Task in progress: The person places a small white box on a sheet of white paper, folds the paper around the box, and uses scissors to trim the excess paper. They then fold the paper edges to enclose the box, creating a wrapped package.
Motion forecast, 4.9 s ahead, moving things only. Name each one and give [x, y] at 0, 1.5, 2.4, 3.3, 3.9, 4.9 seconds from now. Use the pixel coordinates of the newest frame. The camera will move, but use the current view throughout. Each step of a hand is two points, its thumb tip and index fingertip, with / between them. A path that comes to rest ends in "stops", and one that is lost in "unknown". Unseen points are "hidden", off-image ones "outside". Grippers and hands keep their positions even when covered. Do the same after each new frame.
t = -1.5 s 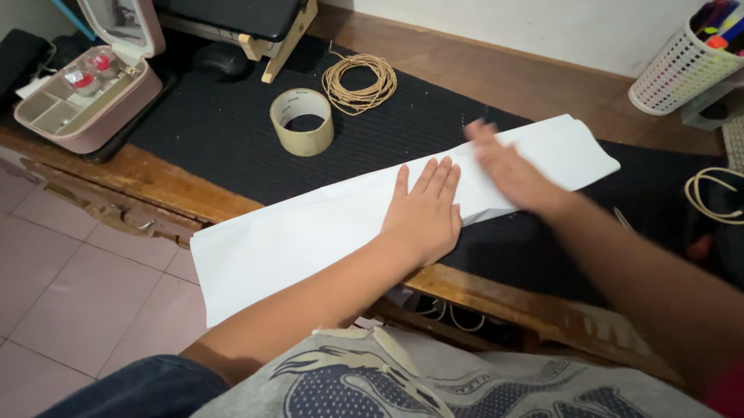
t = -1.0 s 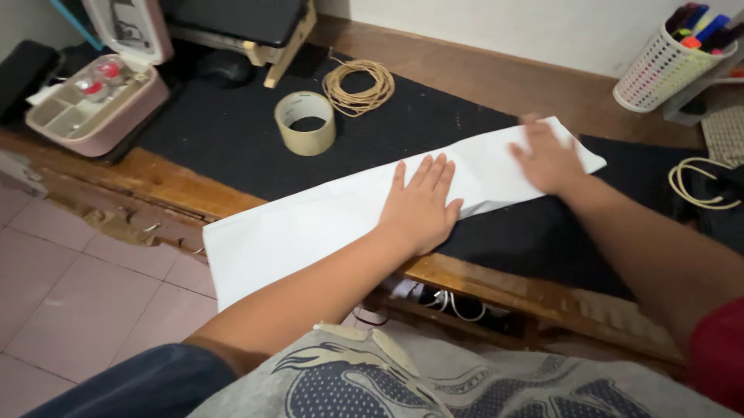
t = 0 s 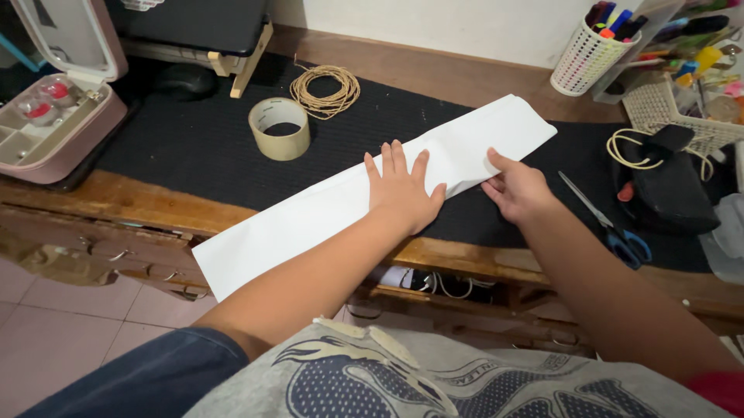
white paper folded around a small box: [386, 193] [388, 189] [384, 184] [397, 174] [407, 171] [428, 162]
left hand: [443, 187]/[422, 148] [413, 180]/[398, 144] [397, 224]/[359, 171] [292, 257]/[325, 262] [300, 242]/[300, 201] [398, 236]/[402, 186]
right hand: [492, 153]/[491, 153] [452, 118]/[459, 93] [392, 164]/[385, 133] [347, 212]/[335, 176] [392, 202]/[366, 173] [445, 194]/[419, 179]

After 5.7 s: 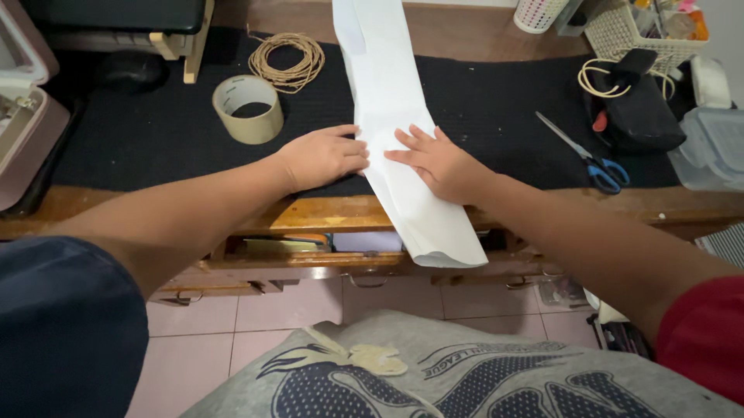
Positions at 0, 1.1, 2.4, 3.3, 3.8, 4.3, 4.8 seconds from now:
white paper folded around a small box: [394, 118] [394, 128] [405, 168] [395, 160] [374, 18] outside [404, 26]
left hand: [357, 173]/[364, 164] [381, 246]/[426, 216] [376, 255]/[395, 206] [357, 200]/[390, 141] [359, 43]/[350, 34] [282, 19]/[314, 18] [289, 59]/[331, 54]
right hand: [415, 167]/[389, 154] [423, 168]/[389, 156] [427, 168]/[421, 123] [435, 126]/[395, 112] [452, 86]/[442, 32] [512, 10]/[478, 30] [524, 19]/[524, 5]

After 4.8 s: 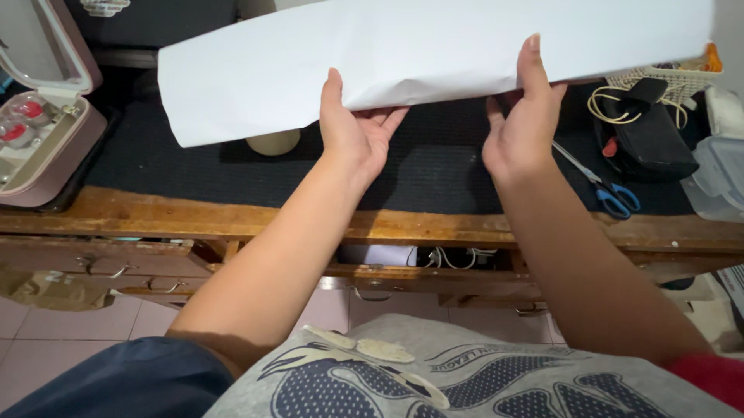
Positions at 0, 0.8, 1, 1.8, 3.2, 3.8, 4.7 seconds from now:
white paper folded around a small box: [430, 49] [402, 59] [395, 67] [406, 153] [458, 178] [446, 139] [465, 143]
left hand: [329, 72]/[363, 71] [361, 64]/[361, 66] [366, 74]/[367, 79] [387, 162]/[393, 161] [434, 196]/[460, 161] [451, 183]/[450, 163] [432, 161]/[433, 109]
right hand: [534, 44]/[535, 35] [467, 73]/[467, 65] [474, 79]/[465, 74] [466, 163]/[445, 164] [439, 124]/[448, 101] [447, 149]/[444, 117] [483, 119]/[481, 117]

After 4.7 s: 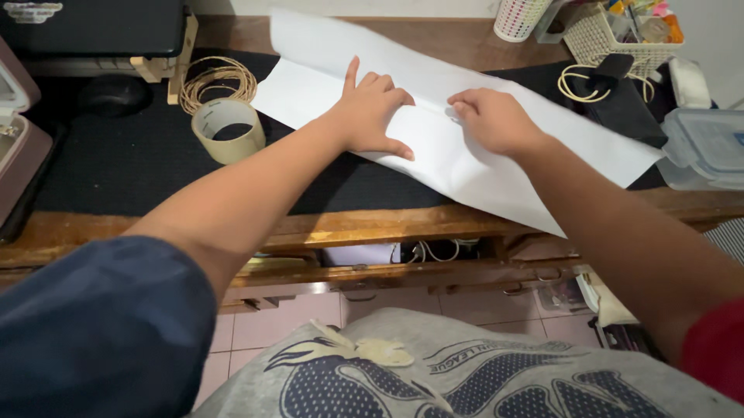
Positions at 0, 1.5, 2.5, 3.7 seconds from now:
white paper folded around a small box: [442, 137] [427, 137] [426, 141] [420, 144]
left hand: [408, 160]/[406, 103] [408, 152]/[408, 121] [413, 132]/[371, 101] [417, 130]/[405, 99]
right hand: [459, 110]/[457, 108] [455, 125]/[407, 93] [432, 137]/[421, 125] [423, 111]/[422, 96]

